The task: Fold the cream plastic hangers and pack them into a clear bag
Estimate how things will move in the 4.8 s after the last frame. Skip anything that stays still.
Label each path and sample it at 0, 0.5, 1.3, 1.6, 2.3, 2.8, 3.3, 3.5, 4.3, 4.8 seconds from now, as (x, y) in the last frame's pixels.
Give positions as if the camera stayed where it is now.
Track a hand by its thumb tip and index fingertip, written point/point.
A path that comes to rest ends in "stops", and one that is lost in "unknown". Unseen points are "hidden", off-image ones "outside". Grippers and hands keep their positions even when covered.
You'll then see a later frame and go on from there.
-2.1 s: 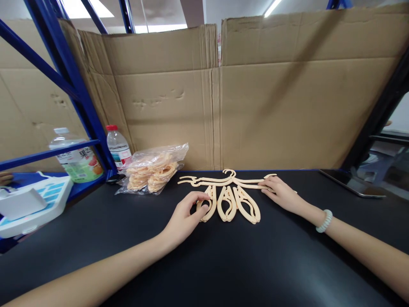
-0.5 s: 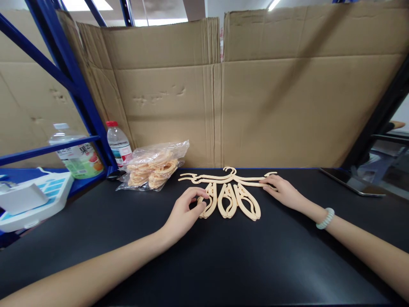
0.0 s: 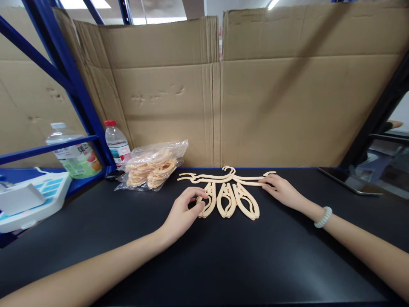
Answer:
cream plastic folding hanger: (231, 177) (232, 178) (243, 159) (230, 174) (228, 180) (229, 182) (231, 185) (228, 182) (229, 180) (238, 222)
left hand: (204, 202)/(208, 200) (204, 202)/(208, 200) (194, 192)/(189, 177) (195, 191)/(190, 177) (203, 193)/(202, 185) (204, 193)/(203, 188) (205, 194)/(204, 190) (203, 193)/(202, 189) (202, 191)/(201, 188) (212, 197)/(207, 191)
right hand: (263, 185)/(258, 184) (262, 185)/(261, 187) (274, 180)/(273, 176) (268, 190)/(263, 189) (265, 194)/(258, 192) (278, 187)/(268, 185) (279, 185)/(271, 183) (276, 189)/(265, 186) (263, 191)/(259, 182) (264, 187)/(262, 179)

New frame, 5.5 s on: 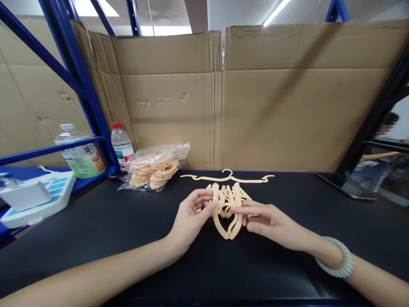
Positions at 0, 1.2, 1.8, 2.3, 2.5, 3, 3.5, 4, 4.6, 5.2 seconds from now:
cream plastic folding hanger: (209, 188) (209, 188) (209, 188) (209, 188) (209, 188) (205, 197) (206, 197) (205, 194) (204, 191) (203, 194)
cream plastic folding hanger: (228, 213) (234, 210) (262, 196) (263, 202) (263, 203) (262, 202) (256, 197) (254, 194) (252, 192) (255, 197)
left hand: (220, 203)/(213, 196) (228, 227)/(234, 202) (224, 237)/(232, 201) (225, 239)/(238, 212) (225, 241)/(240, 217) (228, 243)/(232, 212) (227, 238)/(230, 208) unknown
right hand: (245, 227)/(230, 213) (249, 223)/(236, 214) (263, 187)/(261, 195) (260, 203)/(262, 203) (258, 206)/(261, 203) (256, 221)/(248, 193) (244, 224)/(239, 197) (238, 217)/(236, 193) (237, 213)/(236, 189) (252, 194)/(245, 194)

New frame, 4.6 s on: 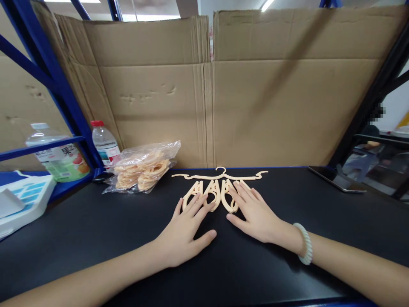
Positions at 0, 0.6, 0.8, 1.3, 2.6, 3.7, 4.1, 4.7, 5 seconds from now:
cream plastic folding hanger: (245, 191) (247, 196) stops
cream plastic folding hanger: (222, 176) (222, 176) (222, 176) (223, 176) (236, 157) (218, 183) (217, 182) (222, 199) (227, 221)
left hand: (213, 231)/(217, 204) (211, 251)/(227, 247) (212, 251)/(227, 248) (212, 251)/(228, 248) (187, 192)/(182, 179) (200, 202)/(203, 201) (200, 201)/(201, 197) (194, 193)/(186, 184) (212, 209)/(210, 207)
right hand: (230, 214)/(228, 188) (244, 194)/(237, 193) (247, 190)/(242, 191) (255, 181)/(247, 178) (262, 175)/(258, 174) (261, 186)/(254, 185) (251, 191)/(244, 180) (254, 197)/(246, 190) (242, 199)/(244, 187)

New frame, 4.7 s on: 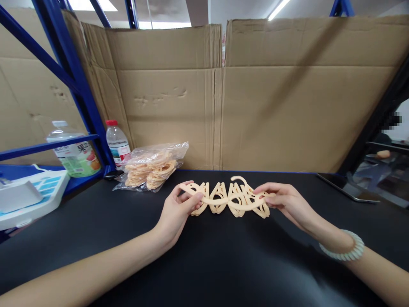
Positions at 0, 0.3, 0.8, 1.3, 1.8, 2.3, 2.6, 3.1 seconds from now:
cream plastic folding hanger: (200, 199) (200, 199) (200, 199) (200, 199) (200, 199) (200, 199) (200, 199) (203, 191)
cream plastic folding hanger: (258, 204) (258, 204) (258, 204) (258, 204) (258, 204) (258, 204) (258, 204) (256, 195)
cream plastic folding hanger: (229, 201) (234, 224) (228, 216) (227, 216) (229, 221) (274, 194) (277, 202) (277, 200)
left hand: (204, 194)/(195, 184) (222, 210)/(219, 208) (222, 211)/(221, 205) (221, 211)/(220, 206) (223, 216)/(217, 211) (215, 209)/(216, 204) (211, 210)/(214, 201) (224, 240)/(229, 206)
right hand: (263, 200)/(255, 193) (251, 202)/(253, 190) (242, 226)/(228, 213) (242, 248)/(225, 219) (243, 238)/(230, 232) (268, 190)/(282, 200) (273, 203)/(288, 207) (247, 240)/(238, 206)

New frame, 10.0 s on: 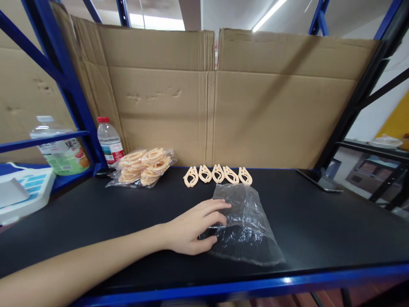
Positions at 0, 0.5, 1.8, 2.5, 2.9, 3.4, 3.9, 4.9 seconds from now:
cream plastic folding hanger: (231, 175) (231, 175) (231, 175) (231, 175) (231, 175) (232, 175) (255, 179) (226, 223)
cream plastic folding hanger: (245, 177) (245, 177) (264, 226) (244, 208) (238, 203) stops
clear plastic bag: (243, 223) (240, 229) (240, 229) (229, 224) (233, 222) (233, 222) (233, 222) (226, 213)
left hand: (213, 238)/(227, 229) (209, 242)/(232, 237) (207, 245)/(232, 230) (208, 245)/(236, 225) (209, 246)/(237, 229) (214, 244)/(234, 228) (213, 239)/(233, 220) (211, 234)/(229, 218)

